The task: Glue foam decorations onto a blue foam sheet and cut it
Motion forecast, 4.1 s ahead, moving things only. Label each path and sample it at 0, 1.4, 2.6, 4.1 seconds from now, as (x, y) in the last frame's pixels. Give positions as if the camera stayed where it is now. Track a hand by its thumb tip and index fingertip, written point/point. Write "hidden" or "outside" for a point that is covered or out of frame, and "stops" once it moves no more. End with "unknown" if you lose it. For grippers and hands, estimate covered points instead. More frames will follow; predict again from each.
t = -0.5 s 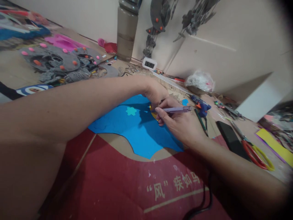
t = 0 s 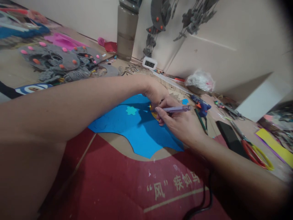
purple pen: (173, 109) (186, 118) (195, 120) (202, 115)
left hand: (155, 108)/(161, 116) (158, 113)/(163, 114) (161, 118)/(163, 115) (160, 118)/(171, 115)
right hand: (155, 107)/(158, 112) (166, 116)/(170, 122) (174, 119)/(178, 124) (182, 113)/(187, 119)

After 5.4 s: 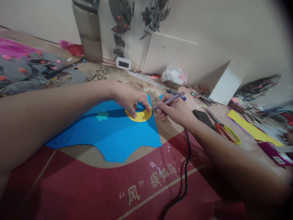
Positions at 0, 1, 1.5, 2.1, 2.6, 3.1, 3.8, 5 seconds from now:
purple pen: (169, 101) (166, 97) (165, 95) (175, 97) (176, 96) (179, 97) (178, 96) (175, 96)
yellow foam crescent moon: (140, 117) (140, 117) (140, 117) (138, 112) (139, 79) (137, 81) (141, 114) (143, 115)
left hand: (136, 119)/(148, 113) (135, 117)/(148, 112) (135, 117)/(147, 113) (130, 115)/(134, 109) (139, 92)/(139, 91) (134, 87)/(134, 85) (134, 115)/(140, 108) (134, 112)/(134, 116)
right hand: (155, 103)/(161, 107) (154, 99)/(158, 102) (154, 96)/(157, 100) (166, 89)/(168, 96) (167, 89)/(169, 95) (172, 86)/(173, 95) (172, 86)/(172, 96) (167, 89)/(170, 95)

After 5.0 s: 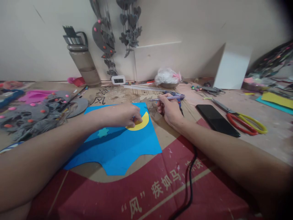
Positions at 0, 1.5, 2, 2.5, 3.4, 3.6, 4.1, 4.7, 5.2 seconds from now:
purple pen: (167, 98) (156, 106) (154, 110) (154, 110) stops
left hand: (131, 124)/(131, 127) (133, 128)/(137, 128) (132, 129)/(139, 127) (133, 128)/(139, 126) (132, 129)/(140, 117) (132, 129)/(136, 114) stops
right hand: (158, 94)/(162, 99) (143, 113)/(146, 105) (145, 119)/(144, 109) (144, 119)/(144, 109) stops

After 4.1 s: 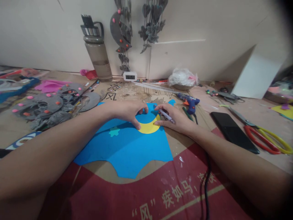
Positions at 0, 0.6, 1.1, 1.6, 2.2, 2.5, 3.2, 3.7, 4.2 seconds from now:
purple pen: (165, 115) (166, 115) (166, 115) (167, 114) (172, 109) (167, 114) (164, 115) (165, 115) (179, 110)
left hand: (140, 129)/(146, 114) (140, 129)/(146, 115) (140, 129)/(146, 115) (141, 128)/(155, 118) (140, 128)/(155, 120) (141, 129)/(155, 121) (139, 115)/(143, 116) (145, 128)/(153, 124) (145, 128)/(156, 125)
right hand: (155, 123)/(155, 112) (154, 123)/(156, 112) (155, 123)/(156, 111) (155, 123)/(156, 111) (160, 112)/(163, 105) (153, 122)/(158, 109) (152, 125)/(156, 109) (153, 123)/(156, 109) (168, 107)/(167, 103)

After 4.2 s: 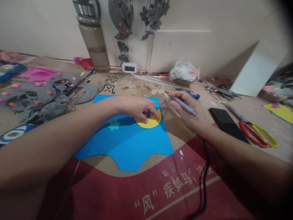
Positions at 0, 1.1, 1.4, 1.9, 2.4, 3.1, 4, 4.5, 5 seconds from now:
purple pen: (182, 105) (197, 111) (194, 112) (188, 118) (187, 123) (183, 117) (196, 116) (193, 115) (193, 115)
right hand: (171, 102)/(169, 97) (187, 103)/(188, 110) (188, 104)/(183, 113) (171, 115)/(174, 117) (168, 120)/(169, 124) (168, 115)/(172, 121) (184, 108)/(181, 110) (182, 108)/(177, 111) (181, 108)/(176, 111)

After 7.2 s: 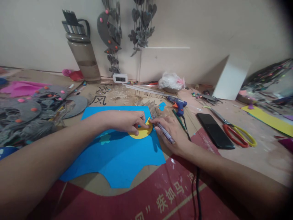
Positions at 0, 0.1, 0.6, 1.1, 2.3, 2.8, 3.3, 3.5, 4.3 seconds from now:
purple pen: (165, 132) (165, 132) (164, 133) (163, 131) (156, 125) (157, 127) stops
left hand: (137, 133)/(146, 133) (137, 133)/(145, 134) (138, 134)/(148, 132) (137, 134)/(146, 131) (130, 126)/(138, 120) (121, 120)/(121, 121) (124, 125)/(119, 121) (126, 121)/(120, 121) (142, 131)/(146, 130)
right hand: (154, 128)/(150, 126) (154, 128)/(151, 125) (154, 128)/(151, 125) (155, 127)/(151, 124) (148, 131)/(153, 123) stops

